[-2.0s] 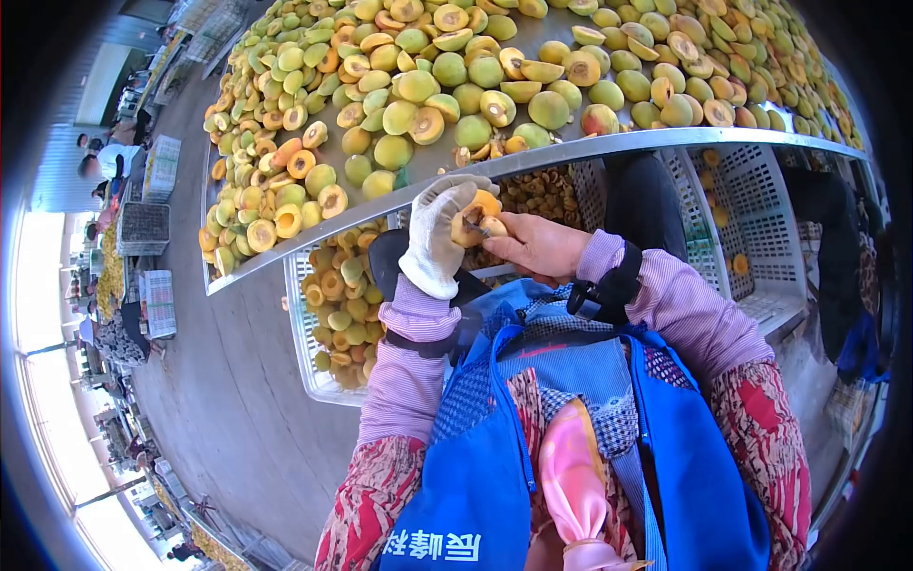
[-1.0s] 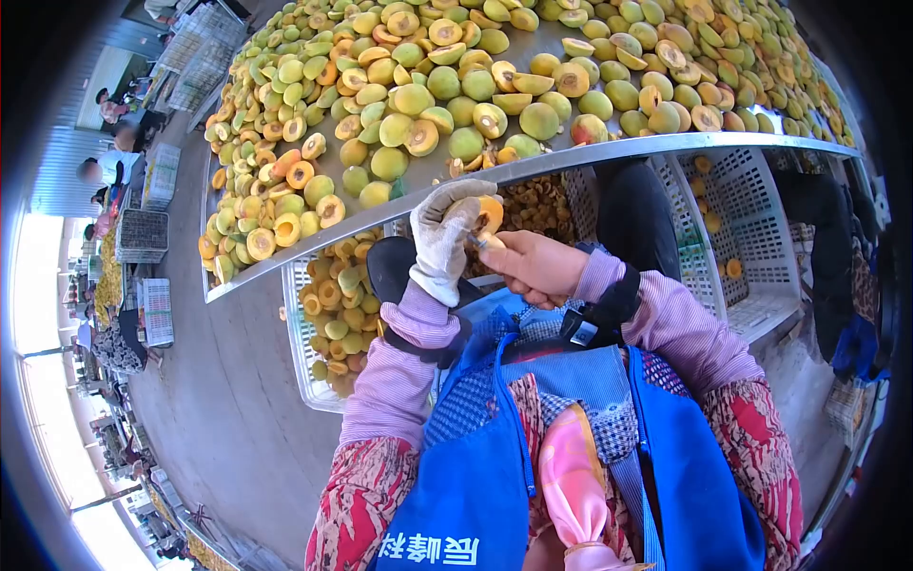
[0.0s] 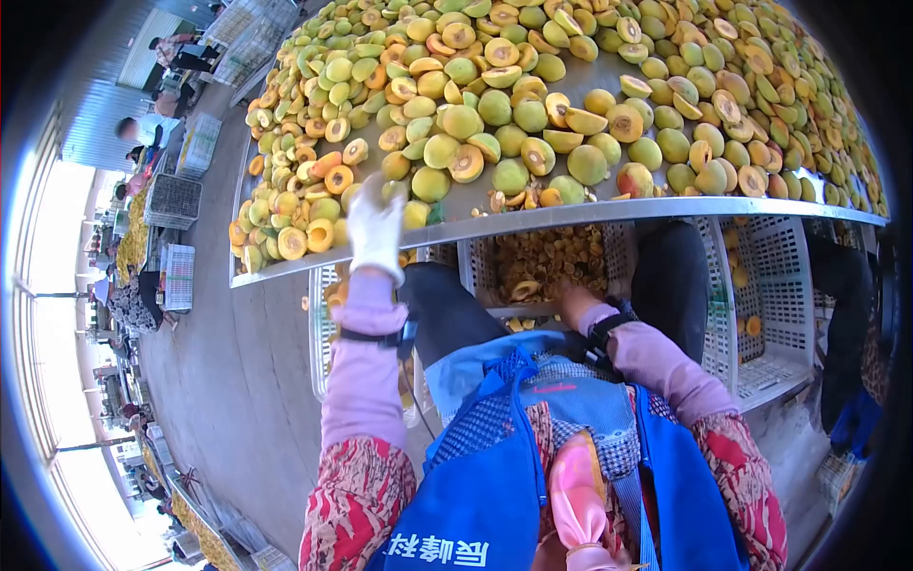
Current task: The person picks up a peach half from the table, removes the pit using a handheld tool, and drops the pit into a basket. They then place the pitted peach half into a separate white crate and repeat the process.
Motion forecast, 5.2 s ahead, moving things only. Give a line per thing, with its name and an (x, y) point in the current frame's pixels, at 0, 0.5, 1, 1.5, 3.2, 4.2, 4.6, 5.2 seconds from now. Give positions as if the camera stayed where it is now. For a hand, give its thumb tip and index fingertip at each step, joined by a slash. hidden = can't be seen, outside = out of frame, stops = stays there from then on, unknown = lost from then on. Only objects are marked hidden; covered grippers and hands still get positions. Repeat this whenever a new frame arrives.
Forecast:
pitting tool with wooden handle: (529, 278) (532, 253) (507, 267) (506, 280) (556, 280) (501, 271) (501, 274) (535, 272)
yellow-green peach half: (441, 151) (440, 176) (487, 255) (489, 267) hidden hidden hidden hidden
yellow-green peach half: (431, 183) (431, 183) (431, 183) (431, 183) (431, 183) (474, 258) (481, 258) (482, 249)
left hand: (400, 190)/(374, 174) (410, 158)/(447, 161) (463, 237)/(490, 226) (460, 238)/(494, 238) (366, 263)/(358, 262) (432, 233)/(463, 227) (442, 244)/(469, 232) (454, 249)/(473, 229)
right hand: (559, 301)/(563, 286) (526, 271)/(530, 274) (503, 280)/(504, 261) (499, 299)/(502, 295) (561, 297)/(570, 284) (496, 287)/(502, 284) (496, 289)/(500, 268) (528, 285)/(533, 288)

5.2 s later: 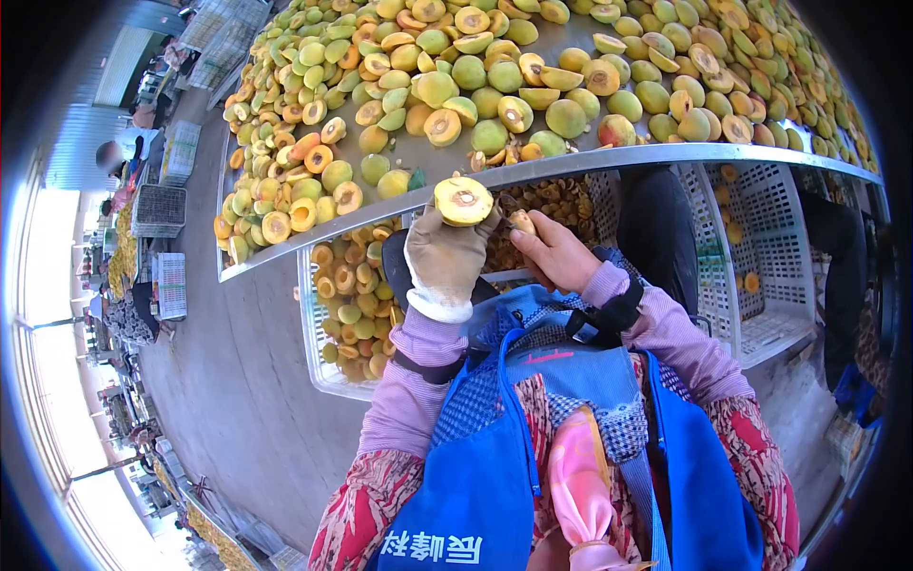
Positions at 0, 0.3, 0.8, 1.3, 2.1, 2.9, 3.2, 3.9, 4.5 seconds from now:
pitting tool with wooden handle: (521, 223) (504, 228) (494, 225) (490, 238) (488, 252) (498, 246) (525, 212) (537, 236) (515, 184)
yellow-green peach half: (462, 200) (475, 216) (470, 208) (473, 217) (480, 223) (483, 237) (424, 247) hidden hidden
yellow peach half: (442, 126) (442, 126) (442, 126) (442, 126) (442, 126) (442, 126) (442, 126) (464, 162) (489, 207)
left hand: (434, 204)/(452, 183) (483, 215)/(471, 193) (449, 198)/(454, 186) (449, 198)/(464, 188) (461, 211)/(479, 199) (452, 218)/(471, 226) (435, 236)/(399, 227) (457, 125)/(444, 117) (471, 208)/(480, 188)
right hand: (514, 235)/(520, 240) (499, 240)/(512, 245) (487, 236)/(492, 247) (482, 257)/(490, 250) (481, 257)/(486, 284) (495, 261)/(513, 243) (522, 228)/(541, 216) (542, 250)/(551, 237) (501, 203)/(494, 199)

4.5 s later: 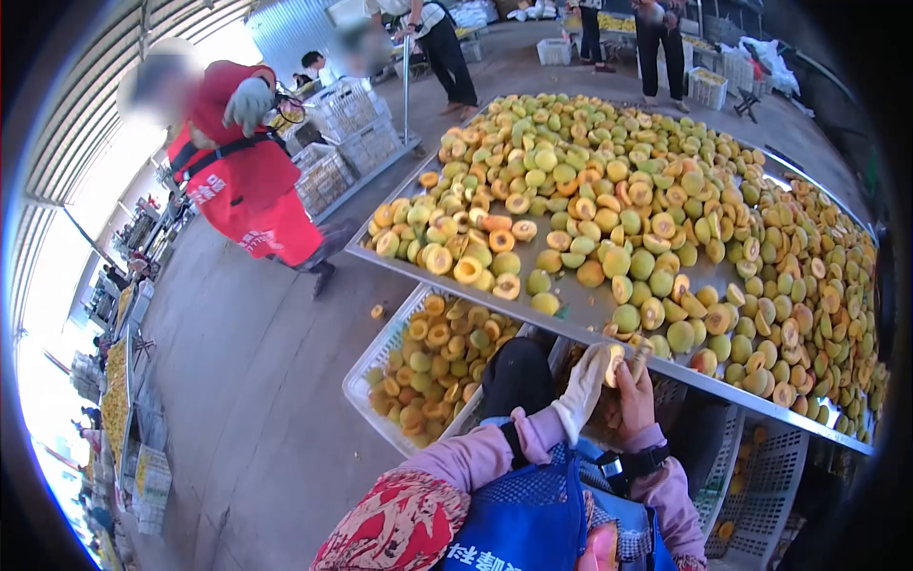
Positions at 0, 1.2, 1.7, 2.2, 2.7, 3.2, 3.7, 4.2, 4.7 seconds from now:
pitting tool with wooden handle: (638, 360) (619, 395) (610, 388) (609, 399) (601, 401) (594, 400) (595, 393) (611, 391) (626, 389)
yellow peach half: (612, 364) (592, 376) (599, 373) (601, 385) (596, 389) (594, 386) (583, 377) hidden hidden
left hand: (602, 357)/(611, 349) (585, 345)/(604, 356) (586, 346)/(608, 354) (600, 352)/(615, 360) (603, 359)/(610, 365) (602, 366)/(607, 368) (575, 351)/(585, 358) (580, 298)/(589, 272) (625, 290)/(615, 283)
right hand: (623, 366)/(618, 361) (615, 401)/(617, 403) (605, 394)/(609, 396) (602, 407)/(598, 408) (590, 408)/(587, 407) (583, 407)/(586, 424) (590, 405)/(606, 397) (601, 432)/(607, 426) (619, 398)/(620, 401)

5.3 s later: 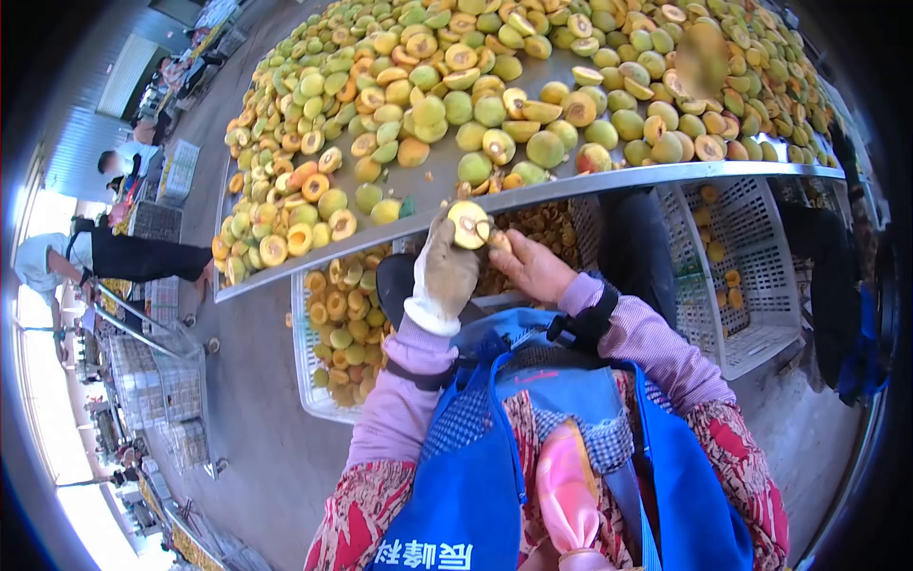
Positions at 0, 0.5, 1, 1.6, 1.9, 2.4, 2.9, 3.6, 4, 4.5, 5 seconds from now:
pitting tool with wooden handle: (498, 241) (490, 255) (513, 244) (495, 249) (496, 246) (522, 239) (521, 244) (498, 247) (498, 254) (498, 264) (498, 274)
yellow-green peach half: (468, 224) (468, 231) (477, 231) (477, 235) (479, 235) (472, 224) (483, 225) (478, 236) (490, 243) (489, 239) (489, 233)
left hand: (451, 222)/(466, 207) (468, 209)/(478, 198) (433, 210)/(477, 206) (435, 219)/(471, 217) (451, 210)/(473, 213) (456, 211)/(478, 199) (450, 207)/(486, 201) (427, 218)/(476, 213) (452, 221)/(481, 219) (470, 209)/(482, 210) (479, 206)/(496, 217)
right hand: (489, 257)/(501, 248) (482, 265)/(477, 261) (508, 255)/(507, 257) (488, 259)/(494, 253) (490, 255)/(490, 245) (516, 238)/(502, 252) (516, 258)/(510, 257) (496, 259)/(505, 251) (497, 279)/(483, 273) (479, 276)/(466, 269) (487, 268)/(497, 287)

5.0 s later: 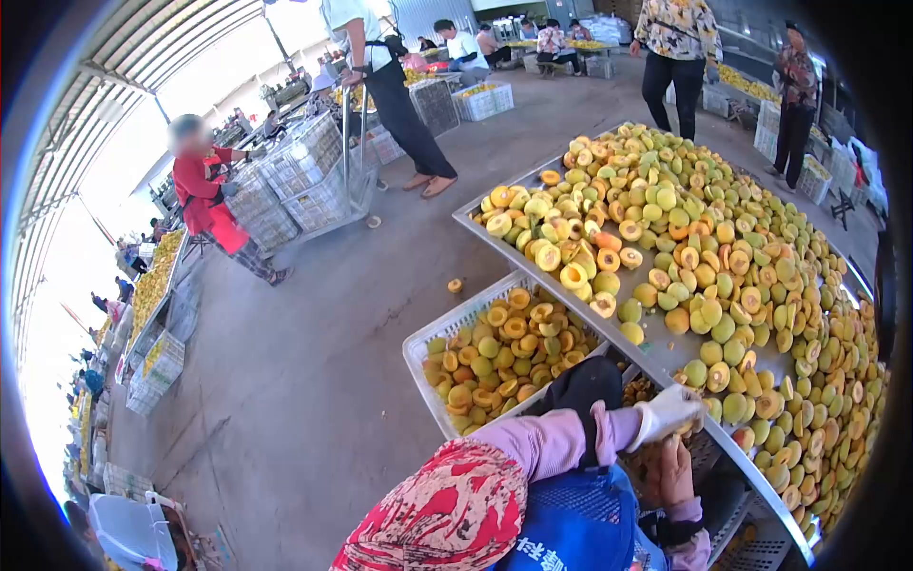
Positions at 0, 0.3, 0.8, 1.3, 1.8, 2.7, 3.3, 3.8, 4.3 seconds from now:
pitting tool with wooden handle: (671, 443) (669, 441) (667, 439) (661, 438) (646, 449) (678, 422) (690, 421) (666, 431) (670, 440)
yellow-green peach half: (689, 418) (682, 419) (671, 419) (596, 343) hidden hidden hidden hidden hidden
yellow-green peach half with leaf: (632, 333) (632, 333) (632, 333) (632, 333) (640, 332) (675, 404) (688, 402) (669, 415) (675, 427)
left hand: (704, 401)/(702, 415) (696, 433)/(692, 437) (670, 375)/(683, 406) (608, 339)/(603, 320) (647, 337)/(647, 317) (675, 372)/(689, 389) (650, 358)/(657, 365) (679, 386)/(681, 401) (691, 411)/(689, 422)
right hand: (673, 434)/(659, 449) (682, 442)/(666, 467) (661, 442)/(652, 451) (644, 450)/(650, 453) (641, 451)/(647, 455) (676, 426)/(677, 420) (683, 426)/(673, 431) (656, 437)/(659, 438) (673, 438)/(661, 462)

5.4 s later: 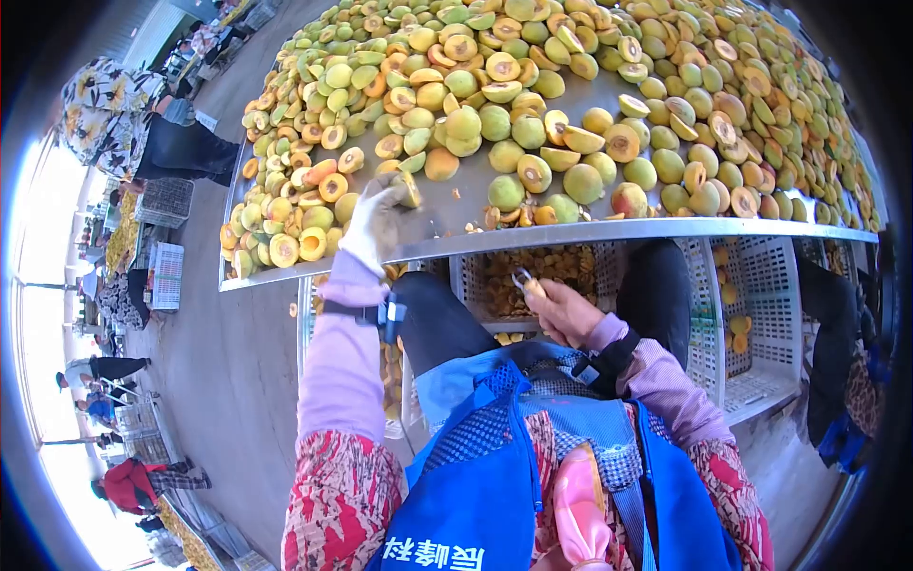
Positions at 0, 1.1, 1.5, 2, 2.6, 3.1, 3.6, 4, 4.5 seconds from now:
pitting tool with wooden handle: (531, 287) (524, 299) (514, 311) (512, 321) (522, 304) (526, 293) (529, 285) (504, 279) (508, 290)
green peach half: (405, 190) (507, 281) (497, 288) (503, 297) (502, 282) hidden hidden hidden hidden
yellow-orange peach half: (389, 176) (389, 176) (389, 176) (389, 176) (389, 176) (389, 176) (390, 173) (475, 259) (489, 279)
left hand: (407, 189)/(406, 181) (491, 248)/(514, 253) (457, 249)/(506, 265) (493, 270)/(521, 289) (458, 259)/(500, 262) (356, 233)/(337, 221) (391, 173)/(391, 168) (448, 246)/(474, 236) (447, 264)/(487, 252)
right hand: (529, 301)/(535, 309) (519, 317)/(526, 304) (505, 327)/(509, 328) (508, 328)/(514, 354) (521, 324)/(537, 303) (552, 321)/(561, 311) (525, 300)/(533, 296) (497, 295)/(501, 294) (500, 309)/(505, 303)

